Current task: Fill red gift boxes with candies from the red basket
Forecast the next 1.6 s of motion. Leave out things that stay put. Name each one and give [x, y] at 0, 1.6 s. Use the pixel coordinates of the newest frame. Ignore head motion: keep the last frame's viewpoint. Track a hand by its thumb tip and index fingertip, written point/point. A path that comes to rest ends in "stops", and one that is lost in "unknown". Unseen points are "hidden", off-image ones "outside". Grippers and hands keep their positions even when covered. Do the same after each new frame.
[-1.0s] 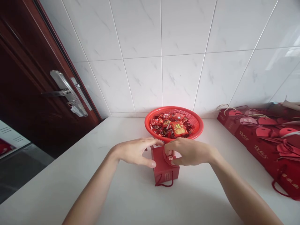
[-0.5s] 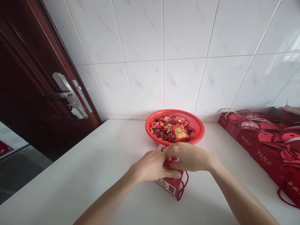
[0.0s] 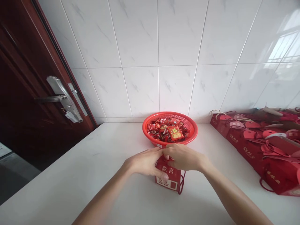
red gift box with cord handle: [169, 173] [190, 169]
right hand: [173, 160]/[170, 164] [184, 183]/[196, 153]

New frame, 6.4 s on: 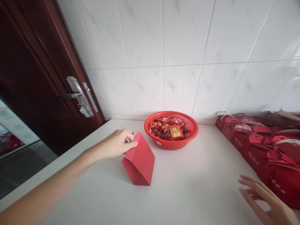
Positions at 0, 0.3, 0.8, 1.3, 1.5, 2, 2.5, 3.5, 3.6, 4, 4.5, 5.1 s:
red paper gift box with oval window: [140, 161] [152, 162] [155, 157] stops
red and yellow snack packet: [176, 132] [176, 132] [176, 132] [176, 132] [175, 133] [178, 123] [176, 129] [183, 118] [184, 118] [184, 116] [185, 117] [181, 121]
small red candy with white label: hidden hidden hidden hidden hidden hidden hidden hidden hidden hidden [168, 118] [174, 118]
left hand: [143, 144]/[130, 150] [154, 140]/[150, 149] [151, 144]/[153, 145] [147, 143]/[152, 136] [149, 129]/[151, 129] [164, 125]/[163, 125] [170, 127]/[170, 129] [169, 123]/[168, 125] [169, 127]/[169, 127] [172, 128]/[173, 124] [169, 121]/[171, 118] [172, 119]/[175, 121]
right hand: [236, 188]/[233, 183] [195, 179]/[190, 175] [164, 157]/[169, 164] [182, 125]/[184, 125] [174, 131]/[179, 128] [180, 119]/[182, 117] [176, 124]/[177, 121] [182, 115]/[182, 117] [183, 116]/[184, 117] [184, 117]/[185, 117] [184, 117]/[185, 117] [177, 119]/[179, 119]

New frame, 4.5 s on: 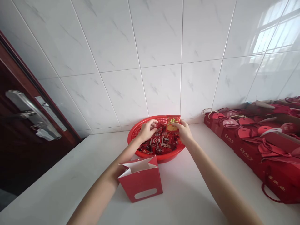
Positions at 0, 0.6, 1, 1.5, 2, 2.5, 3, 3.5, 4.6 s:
small red candy with white label: [155, 125] [162, 125] [163, 125] [169, 123] [169, 124] [169, 124] [169, 124] [167, 124] [165, 126]
red candy packet with pale panel: hidden hidden hidden hidden hidden [160, 132] [156, 132] [157, 126] [158, 128]
left hand: [157, 128]/[159, 124] [160, 127]/[163, 128] [159, 126]/[160, 123] [162, 143]/[163, 140] [161, 150]/[167, 148] [155, 130]/[160, 126] [160, 135]/[161, 135] [152, 126]/[158, 125] [157, 129]/[156, 116]
right hand: [172, 123]/[174, 122] [165, 126]/[167, 125] [164, 128]/[166, 124] [168, 125]/[170, 122] [167, 125]/[170, 122] [167, 125]/[170, 122] [167, 125]/[169, 122] [165, 126]/[168, 123] [165, 129]/[166, 124]

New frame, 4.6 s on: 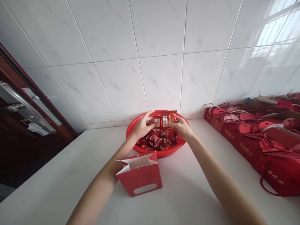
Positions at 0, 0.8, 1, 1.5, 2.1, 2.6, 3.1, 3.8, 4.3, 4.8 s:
red paper gift box with oval window: [140, 176] [140, 176] [140, 176] [140, 176] [140, 176] [140, 176] [144, 184] [143, 181] [143, 183] [144, 180]
small orange-red wrapped candy: hidden hidden hidden hidden [167, 143] [155, 130] [135, 168] [138, 159] hidden hidden
left hand: [156, 124]/[155, 111] [156, 126]/[157, 119] [152, 125]/[156, 123] [150, 140]/[155, 141] [167, 148]/[172, 151] [157, 127]/[156, 125] [137, 168]/[142, 169] [137, 157]/[144, 155] [135, 160]/[141, 162] [136, 162]/[145, 157]

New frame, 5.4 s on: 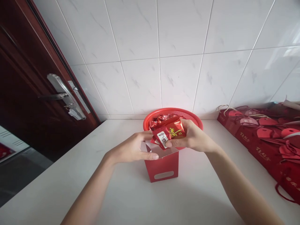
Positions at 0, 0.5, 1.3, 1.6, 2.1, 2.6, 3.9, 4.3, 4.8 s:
red paper gift box with oval window: [162, 164] [163, 166] [163, 164] [163, 164] [163, 165] [166, 164] stops
red and yellow snack packet: [173, 131] [168, 143] [167, 138] [170, 137] [161, 146] [165, 148] [167, 175] stops
small red candy with white label: [163, 139] [160, 152] [163, 175] hidden hidden hidden hidden hidden hidden
left hand: [160, 157]/[166, 141] [159, 160]/[163, 138] [158, 160]/[161, 143] [159, 158]/[166, 141] [158, 158]/[164, 143] [160, 160]/[167, 139] [160, 157]/[169, 139] [162, 158]/[173, 140] [160, 159]/[171, 141]
right hand: [167, 148]/[162, 134] [164, 159]/[161, 145] [164, 146]/[169, 145] [164, 141]/[171, 140] [166, 150]/[166, 146] [168, 151]/[167, 156] [162, 155]/[161, 159] [162, 155]/[173, 162] [162, 158]/[174, 164]

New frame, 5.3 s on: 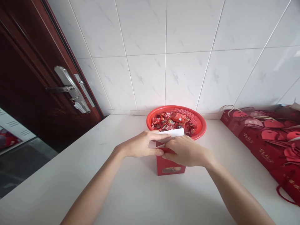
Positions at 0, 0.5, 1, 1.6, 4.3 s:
red paper gift box with oval window: [171, 157] [165, 150] [160, 145] [169, 150] [205, 163]
red and yellow snack packet: [172, 169] [164, 163] [161, 160] [170, 162] [206, 176]
left hand: [165, 153]/[176, 136] [157, 133]/[166, 128] [149, 123]/[152, 111] [152, 124]/[156, 121] [171, 157]/[169, 141]
right hand: [167, 152]/[174, 159] [182, 124]/[179, 119] [171, 126]/[168, 126] [175, 120]/[174, 124] [219, 144]/[212, 150]

